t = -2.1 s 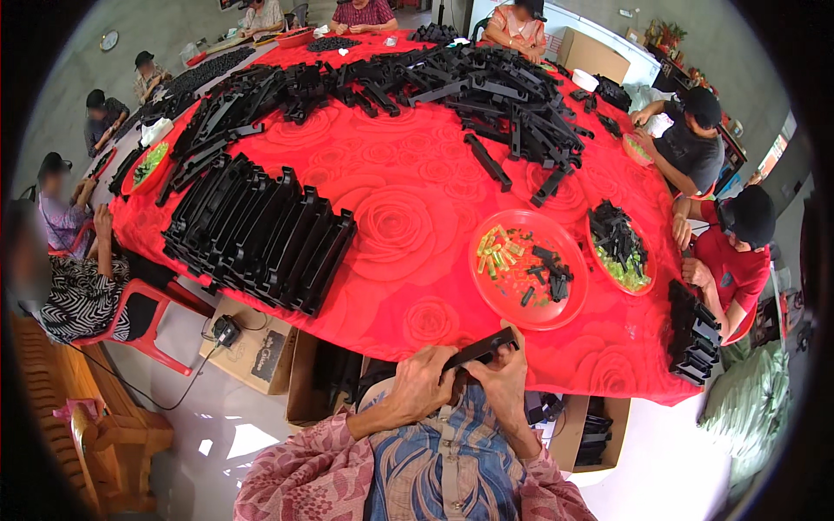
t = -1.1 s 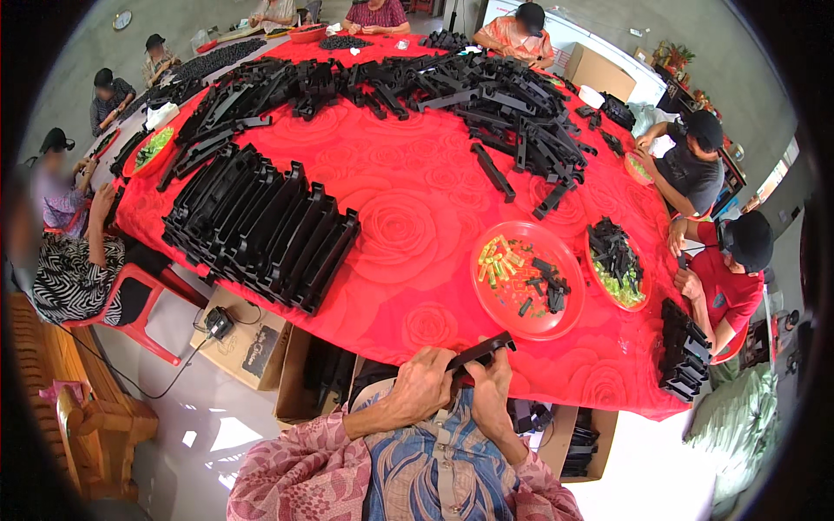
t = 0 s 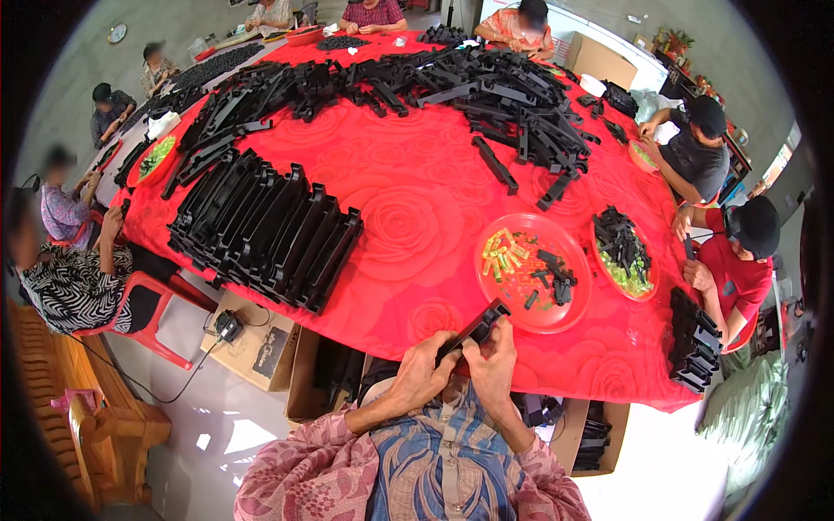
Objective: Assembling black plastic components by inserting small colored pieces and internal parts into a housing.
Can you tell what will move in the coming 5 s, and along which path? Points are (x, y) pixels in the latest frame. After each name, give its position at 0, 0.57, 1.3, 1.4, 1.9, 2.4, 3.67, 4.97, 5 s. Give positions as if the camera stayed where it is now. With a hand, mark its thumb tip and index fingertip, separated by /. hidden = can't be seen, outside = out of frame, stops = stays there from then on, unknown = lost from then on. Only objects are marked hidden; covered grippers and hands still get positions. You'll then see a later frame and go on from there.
long black plastic housing: (467, 336) (466, 336) (458, 341) (458, 340) (459, 347) (459, 353) (444, 349) (461, 363) (461, 363)
left hand: (453, 353)/(452, 338) (456, 348)/(459, 331) (454, 342)/(461, 328) (454, 341)/(461, 328) (456, 345)/(464, 335) (458, 347)/(464, 337) (453, 357)/(444, 339) (451, 385)/(461, 357) (451, 385)/(461, 357)
right hand: (468, 339)/(489, 315) (471, 335)/(509, 301) (470, 344)/(483, 317) (469, 344)/(484, 315) (472, 347)/(482, 322) (471, 349)/(479, 326) (487, 347)/(496, 335) (480, 354)/(488, 337) (480, 354)/(489, 337)

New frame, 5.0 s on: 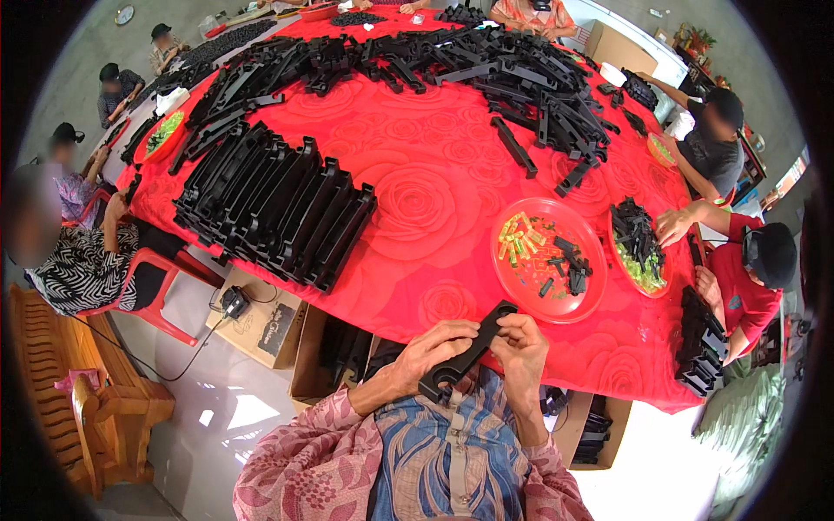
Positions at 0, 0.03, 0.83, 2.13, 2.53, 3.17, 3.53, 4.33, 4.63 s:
long black plastic housing: (472, 349) (472, 349) (470, 344) (470, 341) (461, 332) (475, 315) (480, 331) (193, 139) (201, 148)
left hand: (461, 372)/(472, 343) (460, 371)/(472, 343) (464, 369)/(470, 338) (462, 362)/(470, 336) (466, 341)/(457, 320) (447, 322)/(438, 296) (447, 345)/(438, 329) (193, 155)/(181, 155) (197, 155)/(184, 156)
right hand: (491, 340)/(500, 324) (491, 340)/(501, 324) (489, 335)/(499, 319) (489, 334)/(495, 314) (507, 321)/(512, 307) (529, 318)/(528, 303) (523, 320)/(526, 305) (481, 334)/(483, 325) (477, 336)/(477, 330)

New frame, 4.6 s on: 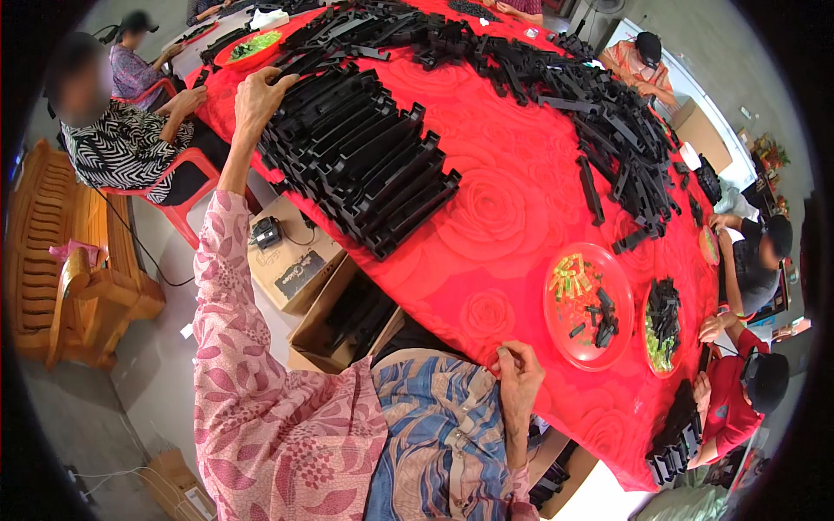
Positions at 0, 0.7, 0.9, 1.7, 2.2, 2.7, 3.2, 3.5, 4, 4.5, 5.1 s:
left hand: (294, 76)/(277, 73) (289, 74)/(277, 76) (271, 71)/(269, 65) (516, 313)/(524, 314) (512, 321)/(519, 319) (515, 324)/(520, 322) (505, 321)/(517, 322) (498, 322)/(513, 314) (491, 324)/(503, 322) (500, 324)/(516, 326) (510, 332)/(520, 331)
right hand: (502, 351)/(504, 346) (499, 355)/(501, 350) (496, 350)/(498, 344) (492, 353)/(492, 349) (494, 356)/(493, 348) (494, 356)/(494, 349) (492, 353)/(494, 349) (491, 353)/(494, 350) (492, 353)/(493, 351) (580, 287)/(578, 287) (595, 209)/(607, 204)

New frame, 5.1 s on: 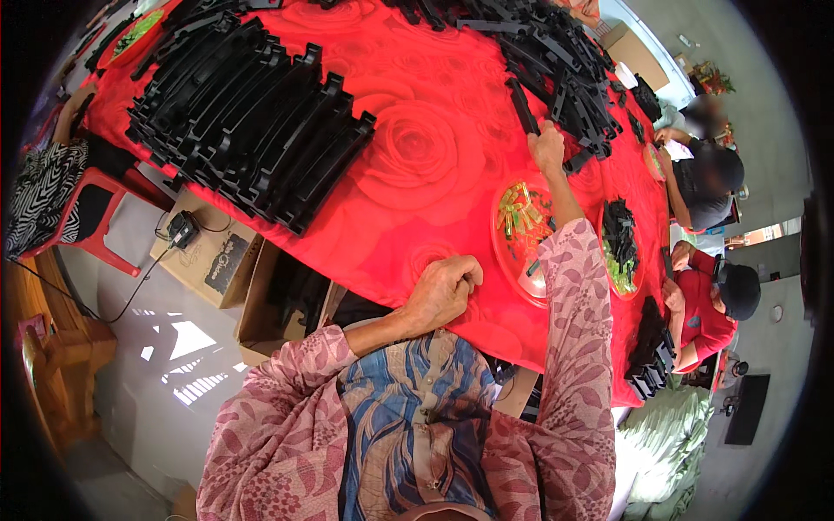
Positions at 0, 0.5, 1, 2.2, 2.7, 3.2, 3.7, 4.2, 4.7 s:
long black plastic housing: (524, 109) (500, 151) (490, 284) (450, 240) (450, 240) (462, 256) (481, 272) stops
small yellow-green vial: hidden hidden hidden hidden hidden (513, 245) (515, 282) (483, 285) (476, 288)
left hand: (461, 282)/(472, 280) (453, 272)/(471, 266) (451, 240)/(477, 275) (429, 233)/(453, 249) (430, 231)/(451, 251) (446, 255)/(463, 265) (467, 302)/(471, 283) stops
right hand: (531, 132)/(543, 126) (554, 158)/(542, 158) (534, 231)/(522, 242) (543, 257)/(541, 254) (509, 231)/(511, 227) (519, 251)/(522, 243) (528, 288)/(536, 278) (495, 283)/(498, 275) (486, 286)/(491, 277)

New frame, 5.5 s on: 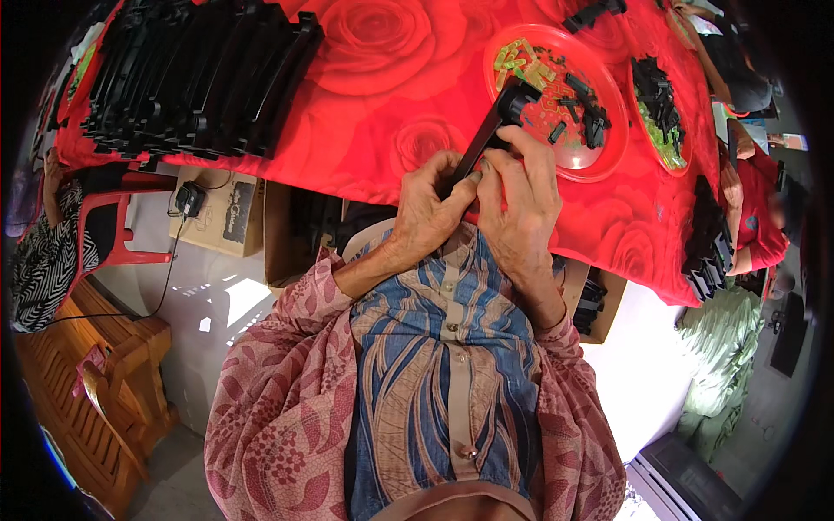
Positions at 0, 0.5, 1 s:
right hand: (491, 166)/(497, 152) (515, 181)/(520, 165) (493, 176)/(501, 164)

